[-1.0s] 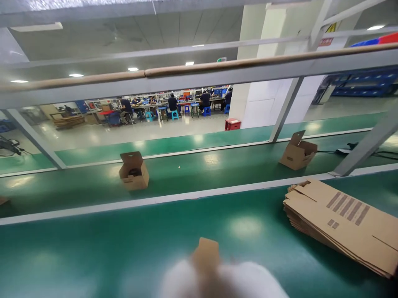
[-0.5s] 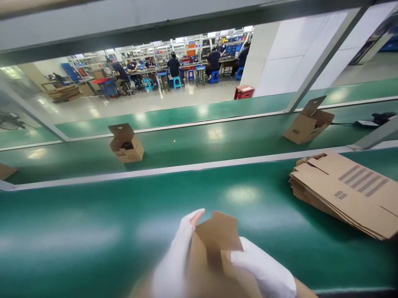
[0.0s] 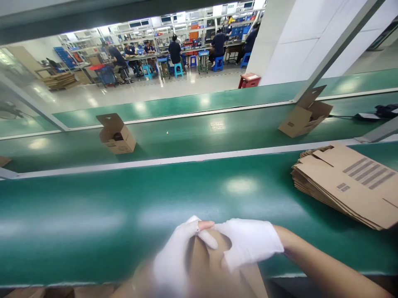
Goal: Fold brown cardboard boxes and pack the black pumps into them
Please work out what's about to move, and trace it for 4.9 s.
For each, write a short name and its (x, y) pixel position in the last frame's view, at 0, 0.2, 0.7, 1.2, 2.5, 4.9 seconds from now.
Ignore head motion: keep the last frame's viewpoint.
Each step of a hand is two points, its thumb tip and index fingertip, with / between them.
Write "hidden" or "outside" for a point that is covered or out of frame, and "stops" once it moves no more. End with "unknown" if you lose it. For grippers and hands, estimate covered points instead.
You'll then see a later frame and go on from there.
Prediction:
brown cardboard box: (218, 267) (216, 267) (188, 201) (197, 188) (183, 200) hidden
left hand: outside/(208, 223) (199, 291)/(207, 223) (159, 169)/(174, 171) (172, 178)/(185, 180) (171, 182)/(175, 184) unknown
right hand: (227, 268)/(214, 246) (215, 264)/(211, 242) (218, 251)/(201, 238) (220, 189)/(214, 194) (188, 146)/(187, 145) unknown

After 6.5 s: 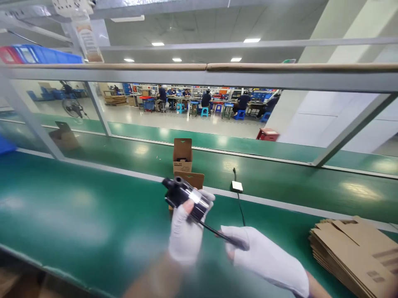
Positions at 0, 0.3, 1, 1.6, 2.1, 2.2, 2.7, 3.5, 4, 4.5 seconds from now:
brown cardboard box: (188, 185) (188, 185) (188, 185) (176, 192) (191, 200) (190, 200) (180, 194) (185, 207) (185, 203) (187, 200)
black pump with cable and adapter: (186, 198) (167, 195) (206, 245) (189, 199) (189, 207) (189, 209) (189, 215) (185, 210) (175, 206) (183, 207)
left hand: (190, 200)/(194, 190) (171, 201)/(174, 181) (219, 289)/(218, 239) (176, 202)/(171, 184) (173, 207)/(176, 192) (173, 208)/(176, 193) (184, 214)/(184, 194) (192, 218)/(190, 216) (182, 227)/(190, 216) (181, 225)/(187, 226)
right hand: (227, 255)/(222, 253) (274, 256)/(260, 243) (210, 218)/(205, 220) (195, 198)/(189, 182) (181, 210)/(182, 207) (181, 212)/(180, 209) (220, 225)/(223, 224) (204, 205)/(200, 197) (187, 222)/(183, 211) (199, 223)/(196, 219)

